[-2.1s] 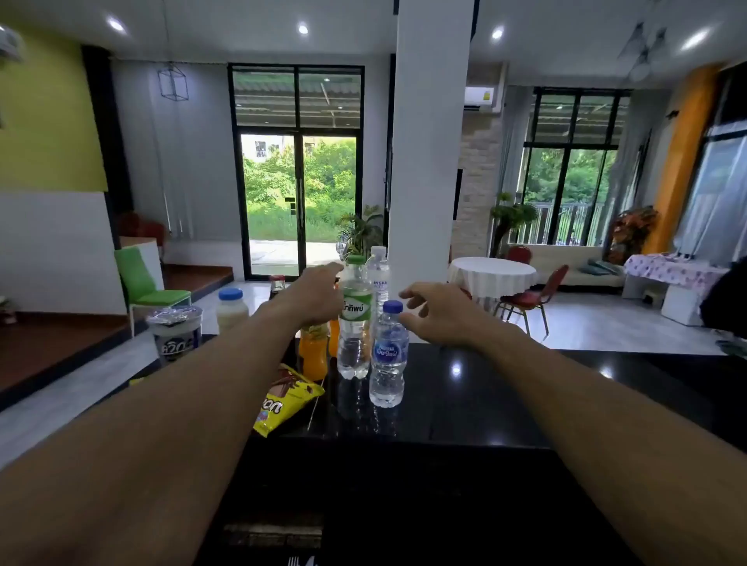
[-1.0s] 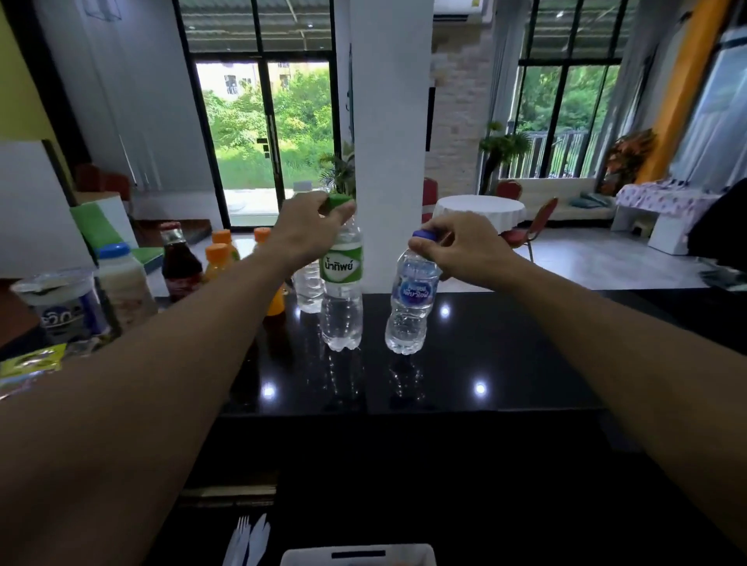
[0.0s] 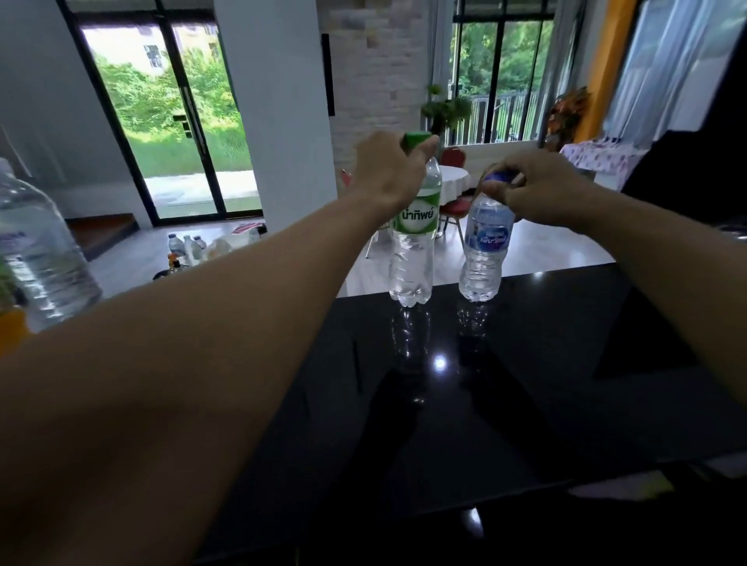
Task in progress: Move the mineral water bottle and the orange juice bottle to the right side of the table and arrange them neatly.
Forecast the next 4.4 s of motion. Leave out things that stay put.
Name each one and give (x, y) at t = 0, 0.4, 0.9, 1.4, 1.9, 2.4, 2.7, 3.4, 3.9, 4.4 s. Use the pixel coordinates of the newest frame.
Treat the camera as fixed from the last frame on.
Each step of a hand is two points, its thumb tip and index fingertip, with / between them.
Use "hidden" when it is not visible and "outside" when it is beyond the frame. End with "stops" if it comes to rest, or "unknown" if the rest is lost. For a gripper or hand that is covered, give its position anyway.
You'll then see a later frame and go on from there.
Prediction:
green-label water bottle: (414, 223) (438, 219) (437, 219) (427, 220) stops
white-cap Singha water bottle: (35, 251) (35, 251) (35, 251) (35, 251) (35, 251) (35, 251) (58, 262) (178, 253) (360, 226) (390, 223)
orange juice bottle: outside outside outside outside outside outside outside (15, 329) (272, 259) (334, 261)
left hand: (437, 135)/(429, 162) (459, 133)/(446, 162) (465, 133)/(448, 158) (368, 212)/(371, 220) outside/(9, 248) outside outside (26, 261)/(21, 272) (279, 204)/(271, 214) (349, 214)/(337, 222)
right hand: (481, 184)/(488, 185) (491, 185)/(493, 183) (484, 187)/(487, 173) (478, 230)/(472, 195) (186, 316)/(169, 301) outside/(19, 176) outside/(32, 172) (130, 160)/(182, 187) (350, 144)/(373, 163) (382, 153)/(402, 165)

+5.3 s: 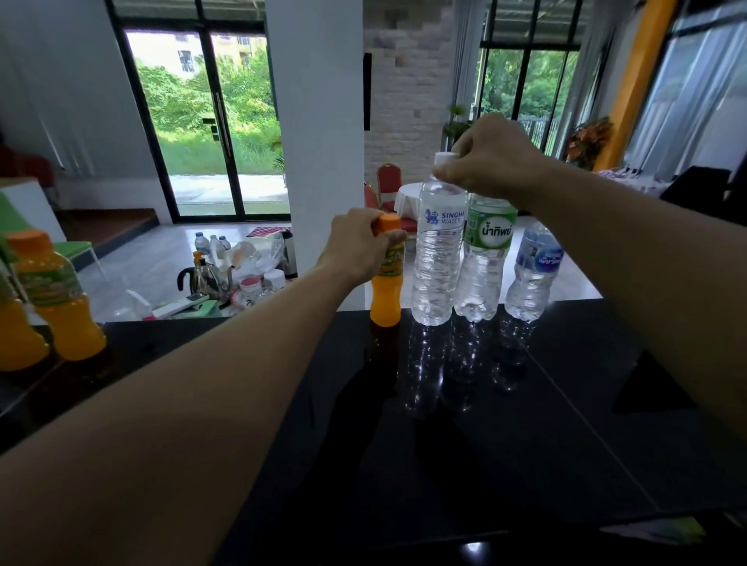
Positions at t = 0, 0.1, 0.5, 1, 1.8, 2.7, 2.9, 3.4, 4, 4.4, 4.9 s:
white-cap Singha water bottle: (439, 242) (439, 242) (433, 225) stops
orange juice bottle: (56, 296) (56, 296) (56, 296) (56, 296) (49, 301) (386, 299) (396, 304) (391, 295) (385, 276) stops
orange juice bottle: (14, 324) (14, 324) (14, 324) (14, 324) outside (274, 308) (302, 315) (309, 312) (308, 316) (338, 325) (389, 320)
left hand: (405, 228)/(393, 231) (404, 227)/(392, 230) (298, 249)/(305, 231) outside outside (267, 245)/(268, 235) (306, 257)/(302, 243) (321, 266)/(300, 244) (319, 269)/(304, 264) (350, 275)/(333, 273) (405, 268)/(388, 269)
right hand: (438, 173)/(458, 160) (440, 171)/(462, 160) (389, 264)/(380, 242) (95, 316)/(86, 308) (18, 264)/(36, 238) (384, 256)/(386, 223) (400, 260)/(406, 229) (393, 252)/(396, 217) (437, 278)/(434, 266) (446, 383)/(443, 397) (460, 384)/(459, 404)

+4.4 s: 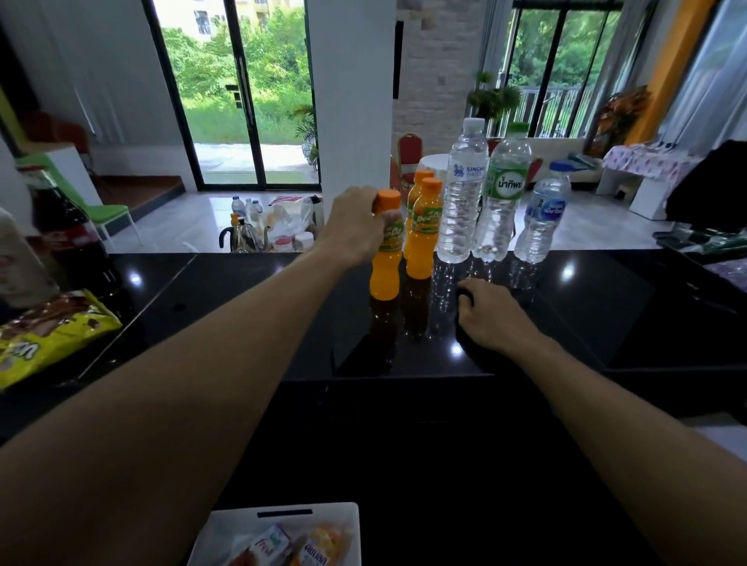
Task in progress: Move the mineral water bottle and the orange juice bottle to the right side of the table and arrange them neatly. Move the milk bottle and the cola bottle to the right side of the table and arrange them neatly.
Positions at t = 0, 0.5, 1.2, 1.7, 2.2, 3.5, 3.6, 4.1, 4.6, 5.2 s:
orange juice bottle: (386, 246) (422, 246) (421, 258) stops
milk bottle with blue cap: (17, 266) (17, 266) (17, 266) (17, 266) (17, 266) (235, 216) (266, 218) (319, 223) stops
glass Coca-Cola bottle: (72, 236) (72, 236) (72, 236) (72, 236) (72, 236) (319, 209) (345, 207) (381, 215) (387, 214) (387, 224)
left hand: (399, 207)/(385, 208) (438, 204)/(424, 207) (401, 229)/(391, 214) (182, 306)/(192, 293) outside (236, 173)/(228, 172) (270, 175)/(261, 171) (331, 185)/(315, 176) (326, 187)/(310, 185) (327, 184)/(312, 187)
right hand: (463, 296)/(460, 308) (473, 298)/(471, 312) (472, 299)/(474, 314) (351, 329)/(342, 342) (43, 248)/(72, 212) (293, 160)/(308, 155) (325, 159)/(338, 157) (372, 168)/(384, 158) (377, 167)/(391, 153) (361, 299)/(357, 284)

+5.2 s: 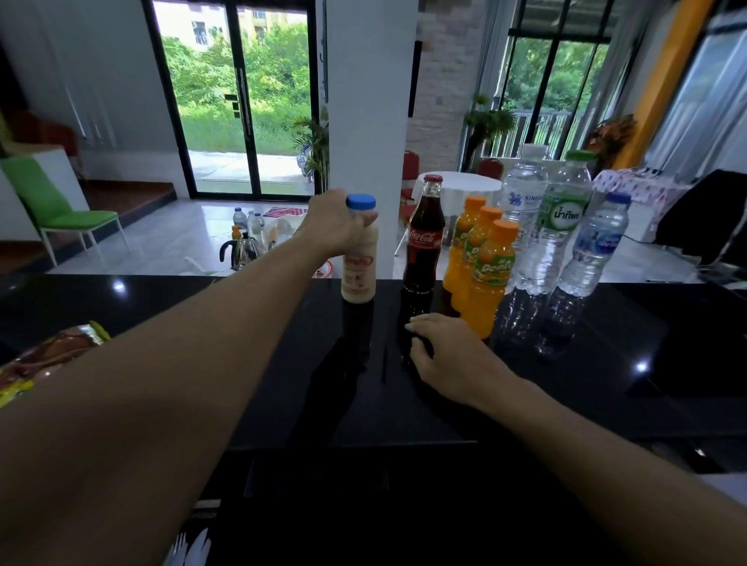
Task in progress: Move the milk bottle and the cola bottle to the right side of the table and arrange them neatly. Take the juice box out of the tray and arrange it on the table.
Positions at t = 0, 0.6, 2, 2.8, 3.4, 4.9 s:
milk bottle with blue cap: (360, 250) (382, 243) (366, 251) stops
pink and white juice box: hidden hidden outside outside outside (273, 263)
orange drink carton: hidden hidden outside outside outside (336, 263)
left hand: (377, 209)/(358, 211) (401, 205)/(381, 202) outside outside outside (281, 256)/(283, 226)
right hand: (414, 338)/(405, 320) (410, 341)/(406, 315) outside outside outside (321, 251)/(326, 226)

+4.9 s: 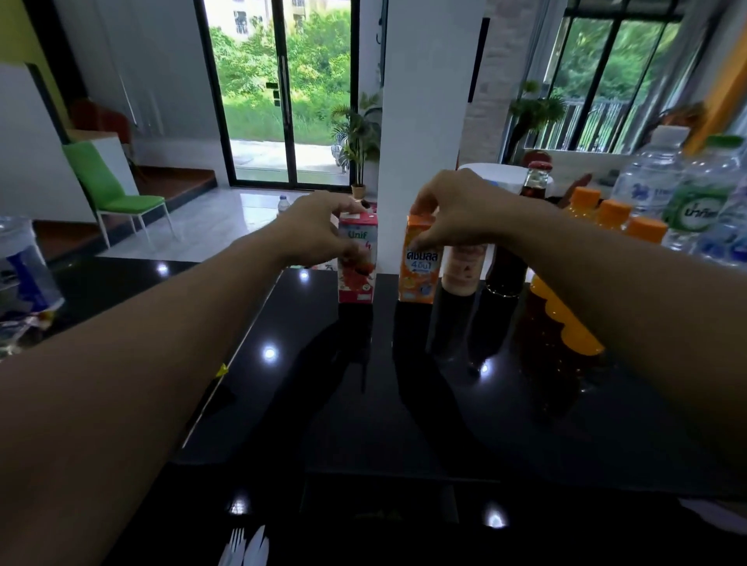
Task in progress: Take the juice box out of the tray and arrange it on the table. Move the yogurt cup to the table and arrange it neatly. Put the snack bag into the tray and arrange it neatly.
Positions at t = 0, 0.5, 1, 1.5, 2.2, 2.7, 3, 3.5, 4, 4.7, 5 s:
pink and white juice box: (357, 257) (378, 249) stops
white and blue yogurt cup: (21, 268) (21, 268) (21, 268) (21, 268) (20, 262) (119, 249) (262, 238) (319, 248) (320, 258) stops
yellow chocolate wafer bag: (138, 381) (138, 381) (138, 381) (138, 381) (138, 381) (138, 381) (138, 381) (138, 381) (138, 381) (130, 372) (141, 430)
left hand: (367, 250)/(367, 217) (388, 237)/(389, 217) (385, 240)/(391, 203) (216, 243)/(232, 211) (4, 279)/outside (100, 246)/(68, 203) (258, 232)/(232, 197) (327, 243)/(301, 208) (309, 269)/(291, 186) outside outside
right hand: (411, 246)/(413, 217) (412, 230)/(420, 206) (418, 236)/(423, 196) (317, 321)/(314, 307) (245, 371)/(253, 338) (267, 374)/(281, 329) (366, 360)/(396, 327) (370, 357)/(392, 325) (366, 356)/(385, 347) outside/(103, 357) (170, 498)/(125, 403)

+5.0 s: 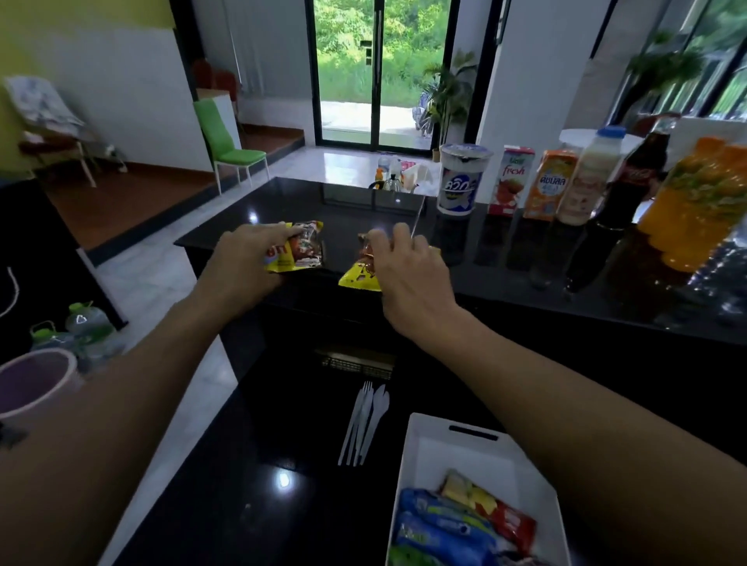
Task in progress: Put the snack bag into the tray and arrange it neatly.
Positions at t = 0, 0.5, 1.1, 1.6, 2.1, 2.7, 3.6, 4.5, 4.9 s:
yellow chocolate wafer bag: (371, 266) (490, 441) outside outside outside outside stops
yellow snack bag with red lettering: (292, 247) (426, 417) outside outside (445, 554) (433, 551) stops
blue cookie pack with yellow stripe: (444, 513) (444, 513) (444, 513) (444, 513) (444, 513) (461, 485) (460, 465) (461, 457) (461, 457)
blue cookie pack: (441, 541) (441, 541) (441, 541) (441, 541) (441, 541) (441, 541) (441, 541) (443, 519) (445, 489)
red and yellow snack packet: (488, 510) (488, 510) (488, 510) (488, 510) (488, 510) (487, 475) (481, 451) (496, 449) (496, 449)
small white and red snack packet: hidden (513, 541) (513, 541) (513, 541) (513, 541) (513, 541) (513, 541) (504, 520) (499, 489)
left hand: (287, 282)/(297, 226) (409, 452)/(433, 392) outside/(480, 548) outside/(479, 531) outside/(458, 526) (455, 476)/(462, 455) (438, 459)/(455, 436) (452, 515)/(454, 485) (446, 469)/(446, 455)
right hand: (397, 298)/(380, 240) (535, 468)/(512, 426) outside/(514, 554) outside/(501, 550) outside/(492, 541) (511, 483)/(498, 462) (523, 473)/(506, 442) (502, 523)/(497, 496) (508, 489)/(501, 464)

